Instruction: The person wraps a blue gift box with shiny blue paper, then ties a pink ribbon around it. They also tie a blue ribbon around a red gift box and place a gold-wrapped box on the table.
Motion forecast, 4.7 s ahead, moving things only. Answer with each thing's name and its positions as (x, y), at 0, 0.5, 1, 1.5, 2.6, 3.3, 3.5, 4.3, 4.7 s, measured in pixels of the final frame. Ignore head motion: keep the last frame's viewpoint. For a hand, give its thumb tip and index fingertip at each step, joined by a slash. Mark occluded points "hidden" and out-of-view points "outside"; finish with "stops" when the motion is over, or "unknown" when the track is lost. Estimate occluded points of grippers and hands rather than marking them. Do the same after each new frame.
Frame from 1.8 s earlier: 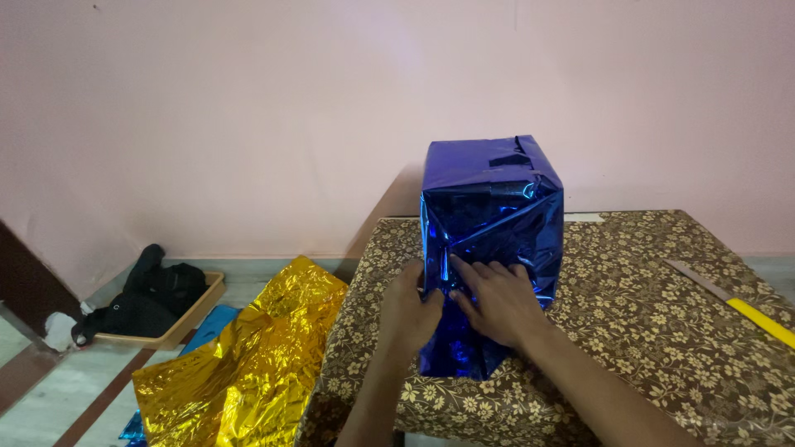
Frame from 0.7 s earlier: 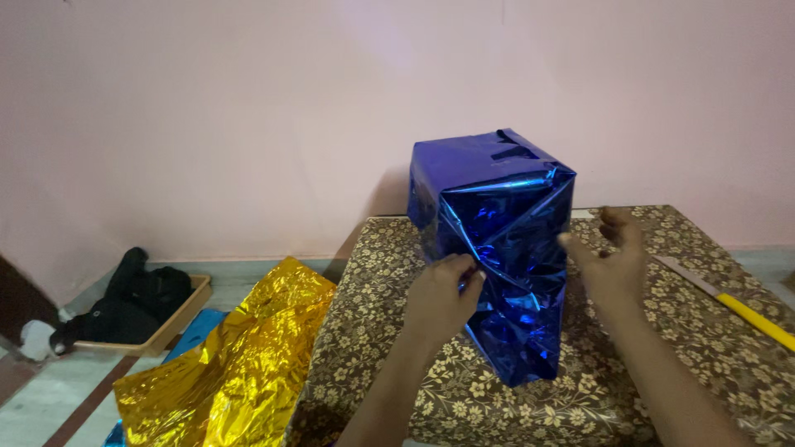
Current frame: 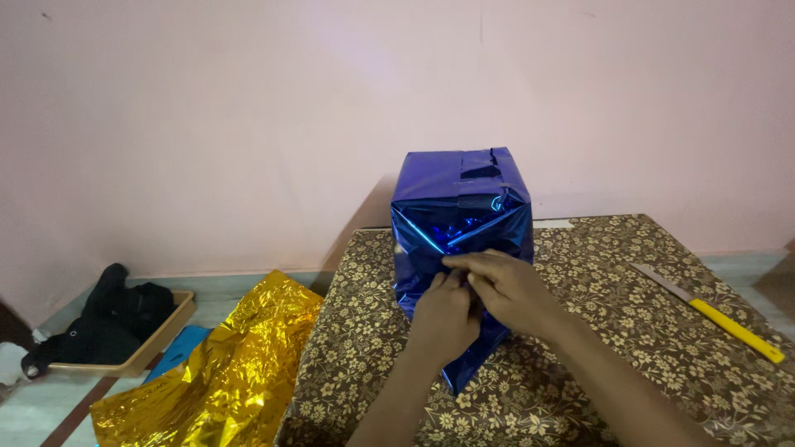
box wrapped in shiny blue paper: (462, 236) (478, 231) (479, 227) (481, 222) (476, 232) (484, 231) (485, 233) (467, 234) (462, 233)
left hand: (474, 307)/(474, 293) (473, 367)/(484, 324) (465, 327)/(468, 315) (482, 291)/(461, 254) (475, 254)/(470, 243) (485, 258)/(477, 213) (485, 255)/(477, 212) (457, 246)/(445, 208) (452, 247)/(437, 213)
right hand: (477, 279)/(452, 262) (501, 267)/(484, 247) (529, 327)/(466, 279) (495, 274)/(487, 274) (503, 257)/(520, 249) (522, 246)/(525, 232) (587, 279)/(583, 268) outside outside

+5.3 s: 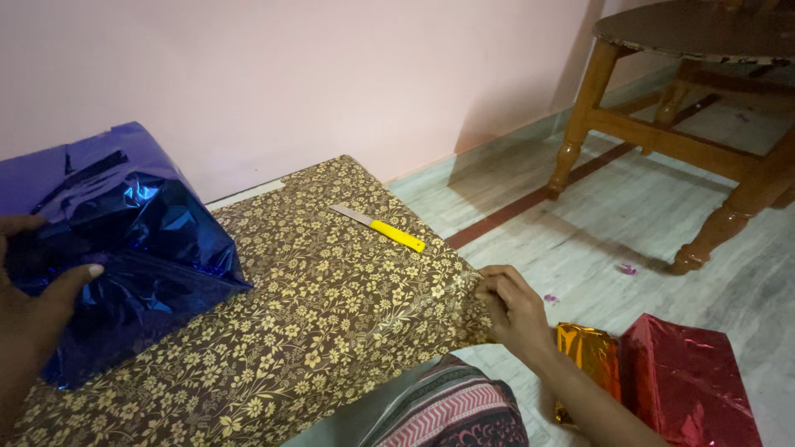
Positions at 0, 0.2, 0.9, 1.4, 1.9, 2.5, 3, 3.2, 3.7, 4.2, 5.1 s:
box wrapped in shiny blue paper: (109, 246) (110, 245) (82, 241) (54, 241) (56, 244) (54, 248) (58, 250) (58, 252) (56, 250) (61, 251) (111, 241)
small piece of clear tape: (477, 277) (485, 283) (194, 274) hidden hidden hidden hidden hidden hidden hidden hidden
left hand: (100, 265)/(44, 236) (98, 265)/(40, 235) (112, 262)/(55, 217) (95, 268)/(37, 220) (97, 267)/(39, 222) (90, 269)/(35, 226) (94, 273)/(40, 230) (97, 274)/(42, 228) (95, 275)/(36, 229) (110, 284)/(8, 215) outside/(9, 237)
right hand: (487, 296)/(481, 291) (492, 297)/(492, 293) (211, 279)/(212, 266) (142, 267)/(137, 247) (146, 263)/(146, 244) (134, 265)/(131, 228) (138, 264)/(126, 220) (129, 244)/(119, 216) (137, 222)/(139, 191) (153, 170)/(171, 145) (195, 132)/(212, 163)

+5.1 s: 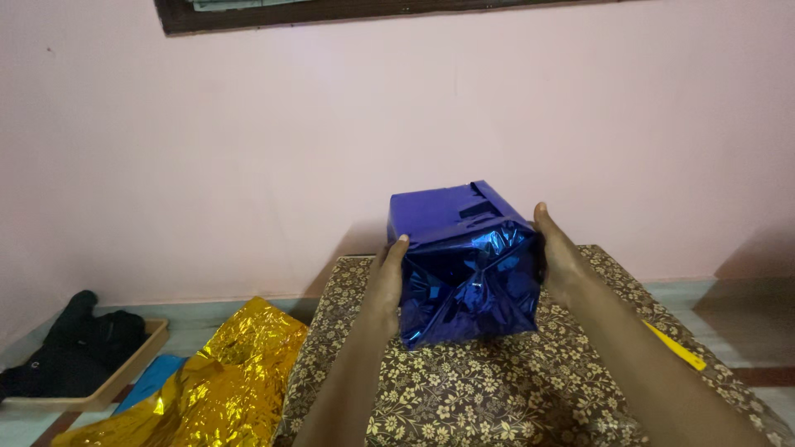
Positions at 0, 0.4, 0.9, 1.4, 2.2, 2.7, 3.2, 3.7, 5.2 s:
box wrapped in shiny blue paper: (466, 261) (489, 250) (453, 286) (439, 295) (459, 286) (435, 297) (433, 275) (418, 289) (445, 286)
gold foil wrapping sheet: (221, 385) (221, 385) (221, 385) (221, 385) (221, 385) (221, 385) (221, 385) (221, 385) (213, 422)
left hand: (406, 236)/(404, 238) (407, 277)/(420, 288) (379, 320)/(392, 322) (354, 259)/(366, 274) (386, 244)/(406, 241) (371, 274)/(381, 263) (351, 274)/(368, 270) (329, 273)/(354, 279) (295, 440)/(291, 434)
right hand: (542, 204)/(523, 225) (517, 153)/(502, 185) (441, 203)/(431, 224) (510, 263)/(479, 277) (537, 244)/(511, 245) (516, 264)/(491, 270) (513, 251)/(505, 246) (491, 247)/(473, 253) (367, 217)/(368, 192)

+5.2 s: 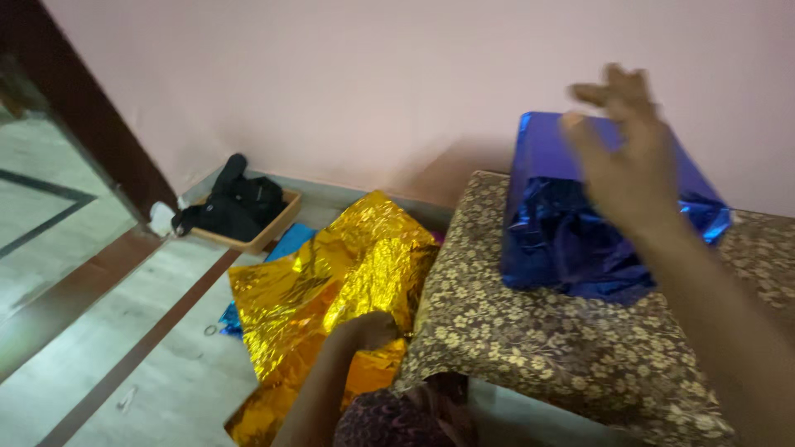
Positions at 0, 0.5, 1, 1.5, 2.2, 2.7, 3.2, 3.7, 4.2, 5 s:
gold foil wrapping sheet: (333, 298) (316, 315) (320, 298) (312, 305) (308, 309) (313, 290) stops
pink pull-bow ribbon: hidden (435, 277) (435, 277) (435, 277) (406, 304) (384, 300) (451, 258) (721, 334) (720, 354) (720, 320)
blue ribbon: hidden (392, 344) (392, 344) (392, 344) (399, 328) (383, 287) (463, 274) outside outside outside
left hand: (400, 334)/(396, 327) (364, 394)/(354, 348) (373, 335)/(369, 323) (402, 334)/(402, 329) (405, 359)/(407, 357) (385, 289)/(391, 280) (457, 211)/(465, 194) outside (774, 299)/(752, 252) (753, 348)/(736, 334)
right hand: (564, 122)/(572, 88) (374, 344)/(378, 326) (390, 327)/(390, 318) (397, 311)/(392, 308) (413, 293)/(405, 276) (406, 258)/(404, 245) (478, 208)/(485, 191) outside/(777, 234) (780, 278)/(761, 264) outside/(783, 216)

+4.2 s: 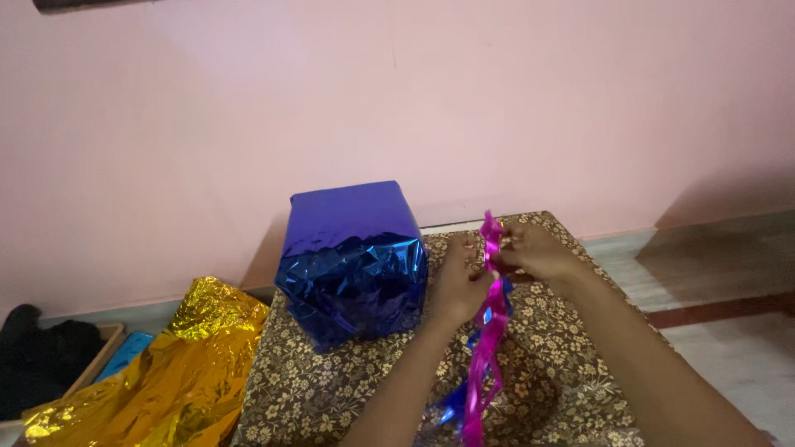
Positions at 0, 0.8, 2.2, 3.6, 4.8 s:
pink pull-bow ribbon: (491, 323) (491, 296) (492, 272) (497, 184) (364, 112)
blue ribbon: (470, 366) (541, 333) stops
left hand: (493, 273)/(475, 244) (505, 310)/(499, 303) (485, 281)/(477, 275) (490, 189)/(503, 199) (367, 131)/(371, 132)
right hand: (494, 256)/(487, 250) (491, 223)/(487, 214) (506, 277)/(502, 281) (484, 311)/(483, 305) (416, 86)/(416, 102)

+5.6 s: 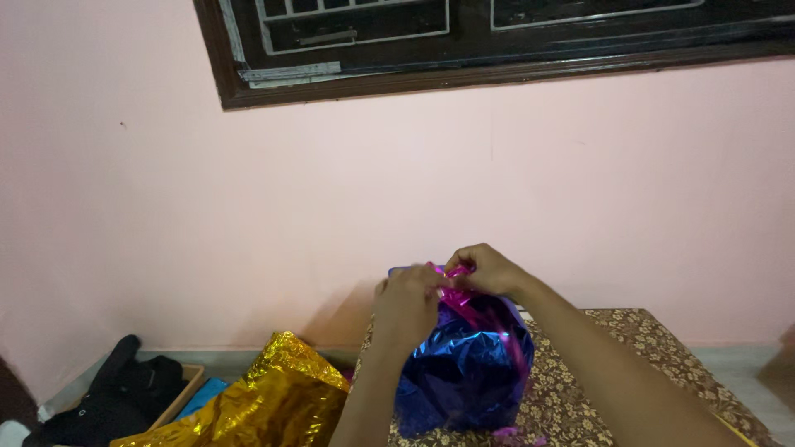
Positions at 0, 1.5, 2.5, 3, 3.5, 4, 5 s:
box wrapped in shiny blue paper: (460, 348) (460, 348) (460, 348) (460, 348) (460, 348) (460, 348) (423, 321)
pink pull-bow ribbon: (452, 281) (445, 281) (433, 285) (432, 311) (454, 292) (436, 292) (399, 292)
left hand: (438, 291)/(447, 286) (439, 304)/(439, 296) (396, 314)/(395, 306) (363, 324)/(367, 323) (353, 349)/(363, 333) (370, 361)/(372, 352) (378, 359)/(381, 355)
right hand: (447, 285)/(443, 276) (448, 307)/(447, 281) (471, 321)/(482, 311) (517, 312)/(514, 313) (536, 327)/(522, 311) (523, 311)/(526, 314) (495, 320)/(477, 328)

